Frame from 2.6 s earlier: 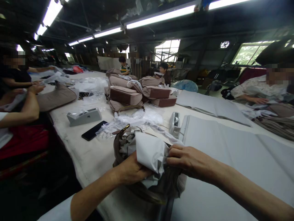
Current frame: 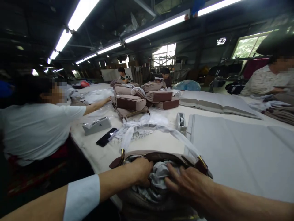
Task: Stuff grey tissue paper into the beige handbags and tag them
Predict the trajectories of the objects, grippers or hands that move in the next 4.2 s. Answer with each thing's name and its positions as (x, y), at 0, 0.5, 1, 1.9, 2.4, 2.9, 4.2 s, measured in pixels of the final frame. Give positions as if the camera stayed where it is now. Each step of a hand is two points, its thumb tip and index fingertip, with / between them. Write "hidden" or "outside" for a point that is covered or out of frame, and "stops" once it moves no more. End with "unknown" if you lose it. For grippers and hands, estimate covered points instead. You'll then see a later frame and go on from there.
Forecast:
crumpled grey tissue paper: (158, 176) (162, 176) (165, 175) (160, 172) (165, 167) (167, 161) (148, 166)
beige handbag with wrapped strap: (158, 192) (148, 159) (157, 174) (164, 187) (168, 181) (169, 174) (159, 173)
left hand: (147, 185)/(149, 168) (154, 171)/(150, 169) (163, 188)/(168, 177) (138, 186)/(135, 176) (144, 168)/(141, 170) (147, 172)/(151, 164) (197, 181)/(193, 188)

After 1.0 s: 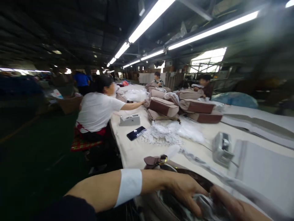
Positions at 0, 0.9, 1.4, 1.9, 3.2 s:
crumpled grey tissue paper: (206, 207) (196, 199) (206, 197) (213, 192) (186, 184)
beige handbag with wrapped strap: (193, 200) outside (210, 218) (216, 211) (202, 202)
left hand: outside/(209, 212) (166, 199)/(164, 185) (176, 182)/(173, 183) (181, 189)/(186, 183) outside

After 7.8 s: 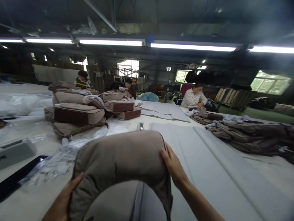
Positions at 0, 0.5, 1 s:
beige handbag with wrapped strap: (122, 169) (111, 126) (111, 126)
right hand: (164, 147)/(163, 140) (200, 185)/(197, 183) outside

